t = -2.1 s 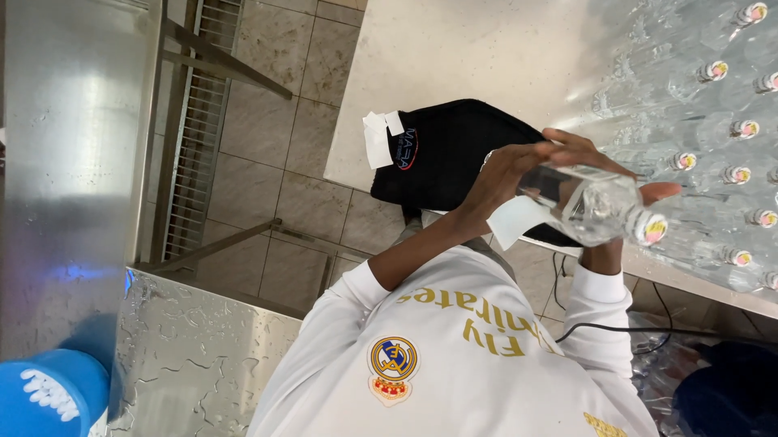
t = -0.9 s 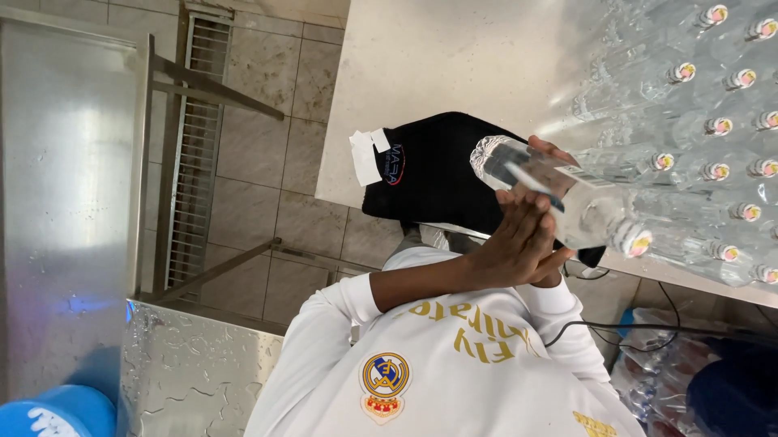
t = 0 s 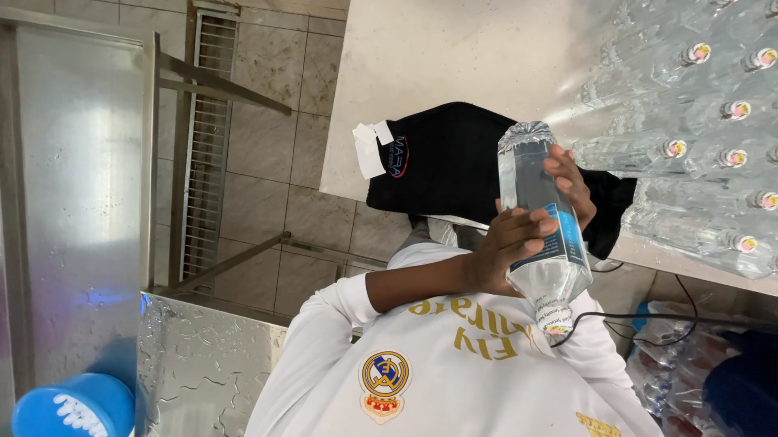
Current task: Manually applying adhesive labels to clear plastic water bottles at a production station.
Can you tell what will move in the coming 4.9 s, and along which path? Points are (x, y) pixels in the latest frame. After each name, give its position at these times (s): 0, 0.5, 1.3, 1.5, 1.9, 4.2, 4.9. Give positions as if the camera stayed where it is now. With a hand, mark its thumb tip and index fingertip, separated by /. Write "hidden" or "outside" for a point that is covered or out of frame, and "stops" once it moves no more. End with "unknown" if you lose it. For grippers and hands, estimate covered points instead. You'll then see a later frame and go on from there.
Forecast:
clear water bottle with blue and white label: (541, 225) (544, 231) (577, 186) (548, 175) (491, 158) hidden hidden
left hand: (557, 283)/(545, 243) (566, 274)/(566, 252) (526, 214)/(538, 166) (512, 195)/(525, 171) (499, 200)/(510, 164) outside (664, 155)/(679, 123)
right hand: (525, 201)/(551, 181) (556, 222)/(553, 189) (526, 219)/(558, 172) (527, 185)/(540, 167) (487, 200)/(524, 152) (624, 240)/(619, 226) (618, 173)/(657, 153)

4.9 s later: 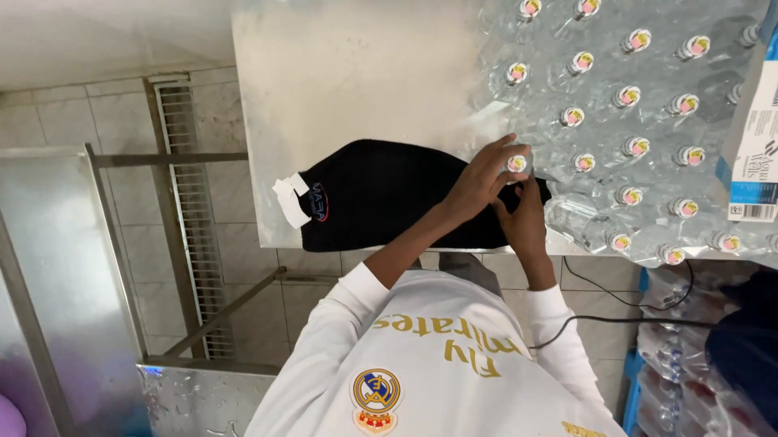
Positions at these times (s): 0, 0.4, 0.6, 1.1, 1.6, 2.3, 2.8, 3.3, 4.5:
clear plastic water bottle: (512, 180) (459, 181) (450, 204) (403, 208) (373, 198) (368, 205) stops
blue and white adhesive label: (759, 134) (759, 134) (759, 134) (759, 134) (759, 134) (760, 128) (753, 139) (560, 247) (454, 243)
left hand: (524, 174)/(524, 143) (454, 143)/(446, 117) (422, 166)/(413, 146) (361, 215)/(355, 202) (379, 215)/(354, 191) (408, 206)/(388, 179) (450, 223)/(446, 199) (510, 285)/(517, 248) (433, 246)/(442, 227)
right hand: (493, 195)/(527, 167) (442, 208)/(470, 169) (425, 216)/(462, 198) (419, 207)/(431, 202) (476, 221)/(477, 211) (718, 210)/(729, 194) (713, 213)/(734, 229) (610, 256)/(600, 220) (479, 232)/(477, 220)

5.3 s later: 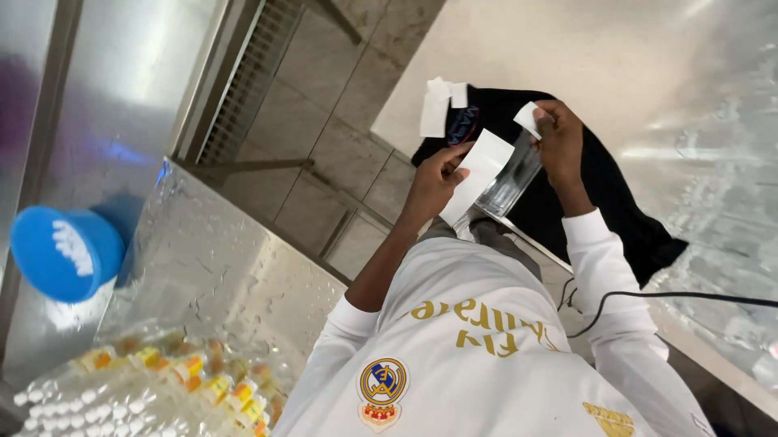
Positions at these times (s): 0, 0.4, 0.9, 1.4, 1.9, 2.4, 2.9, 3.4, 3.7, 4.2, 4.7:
blue and white adhesive label: (477, 174) (414, 159) (513, 153) (546, 148) (534, 150) (541, 157) (541, 142) (438, 130) (475, 139) (507, 169) (521, 174)
small white backing paper scrap: (528, 118) (455, 92) stops
small white backing paper scrap: hidden hidden hidden hidden hidden hidden (598, 160) (493, 135) (445, 123) stops
left hand: (467, 168)/(469, 148) (413, 161)/(416, 160) (498, 147)/(501, 147) (556, 163)/(562, 162) (558, 171)/(567, 166) (558, 178)/(570, 167) (511, 147)/(526, 134) (423, 138)/(435, 123) (465, 145)/(484, 136) (491, 172)/(510, 155) (492, 178)/(516, 169)
right hand: (540, 108)/(532, 105) (454, 94)/(453, 83) (524, 158)/(526, 140) (557, 178)/(568, 157) (578, 181)/(572, 162) (590, 178)/(577, 172) (615, 167)/(602, 167) (513, 109)/(508, 98) (503, 156)/(505, 134) (547, 168)/(530, 163) (583, 170)/(566, 174)

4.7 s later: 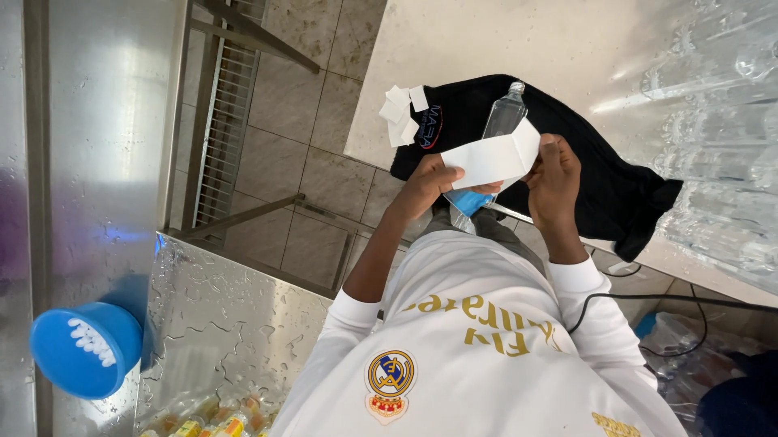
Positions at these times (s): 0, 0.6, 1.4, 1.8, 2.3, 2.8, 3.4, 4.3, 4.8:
blue and white adhesive label: (486, 161) (493, 121) (491, 121) (479, 128) (477, 134) (469, 130) (420, 149) (372, 134) (386, 133)
long white backing paper strip: (525, 142) (525, 129) (535, 118) (539, 118) (529, 126) (517, 119) (483, 122) (393, 73) (393, 73)
left hand: (462, 172)/(483, 157) (505, 156)/(509, 135) (469, 131)/(478, 127) (448, 131)/(470, 122) (490, 160)/(491, 146) (471, 151)/(474, 137) (406, 157)/(410, 145) (376, 147)/(383, 132) (387, 145)/(397, 133)
right hand: (548, 141)/(533, 149) (550, 140)/(540, 139) (533, 137)/(510, 144) (527, 143)/(513, 142) (508, 153)/(507, 145) (508, 152)/(503, 139) (481, 135)/(472, 133) (409, 149)/(409, 128) (432, 142)/(429, 133)

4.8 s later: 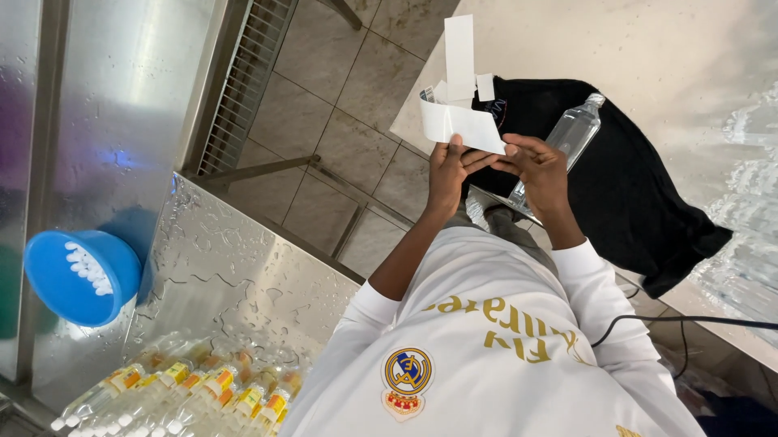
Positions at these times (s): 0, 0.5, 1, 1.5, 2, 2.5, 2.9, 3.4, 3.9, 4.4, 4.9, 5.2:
clear plastic water bottle: (562, 148) (562, 148) (562, 148) (562, 148) (562, 148) (562, 148) (562, 148) (562, 148) (562, 148) (563, 154) (579, 154) (625, 146)
blue and white adhesive label: (459, 124) (406, 128) (555, 138) (628, 171) (596, 161) (598, 138) (597, 135) (596, 135) (594, 134) (582, 130) (591, 130) (644, 127)
left hand: (457, 138)/(469, 126) (427, 153)/(420, 136) (540, 157)/(561, 131) (560, 255)/(570, 241) (570, 154)/(565, 152) (577, 126)/(555, 141) (570, 125)/(558, 139) (570, 125)/(561, 136) (569, 124)/(560, 134) (574, 124)/(559, 131) (568, 134)/(560, 128) (603, 128)/(587, 100)
right hand: (510, 146)/(507, 134) (483, 104)/(476, 91) (574, 156)/(579, 142) (618, 172)/(620, 173) (617, 166)/(615, 170) (620, 145)/(621, 148) (621, 140)/(620, 145) (621, 140)/(619, 143) (618, 139)/(618, 142) (592, 145)/(604, 147) (567, 162)/(591, 156) (601, 164)/(631, 149)

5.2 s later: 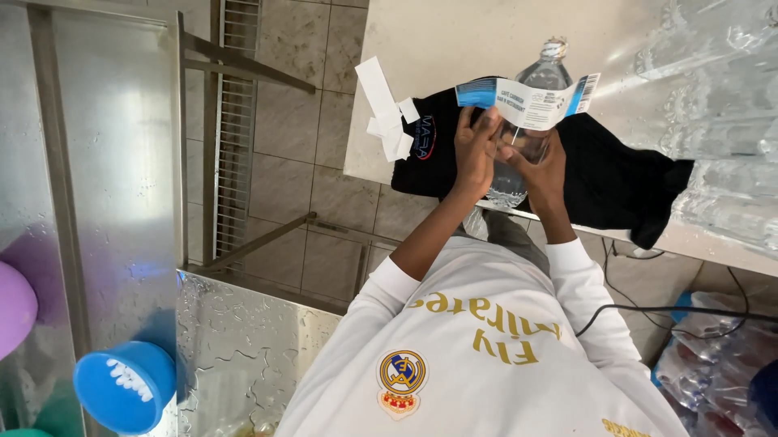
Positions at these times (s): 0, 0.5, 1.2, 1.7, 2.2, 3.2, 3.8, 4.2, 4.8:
clear plastic water bottle: (528, 125) (529, 132) (544, 185) (576, 209) (603, 218) (666, 124) (713, 121) (674, 158) (587, 143)
blue and white adhesive label: (529, 104) (532, 124) (494, 195) (530, 209) (567, 212) (667, 114) (734, 124) (738, 174) (592, 160)
left hand: (496, 117)/(479, 97) (538, 203)/(527, 128) (555, 192)/(535, 163) (574, 227)/(572, 190) (584, 229)/(589, 180) (656, 194)/(635, 110) outside/(719, 86) (742, 214)/(731, 103) (607, 168)/(609, 101)
right hand: (499, 150)/(528, 127) (506, 175)/(541, 134) (632, 206)/(562, 146) (691, 193)/(578, 180) (684, 201)/(660, 189) (633, 166)/(641, 124) (688, 158)/(715, 128) (682, 198)/(733, 141) (553, 189)/(586, 131)

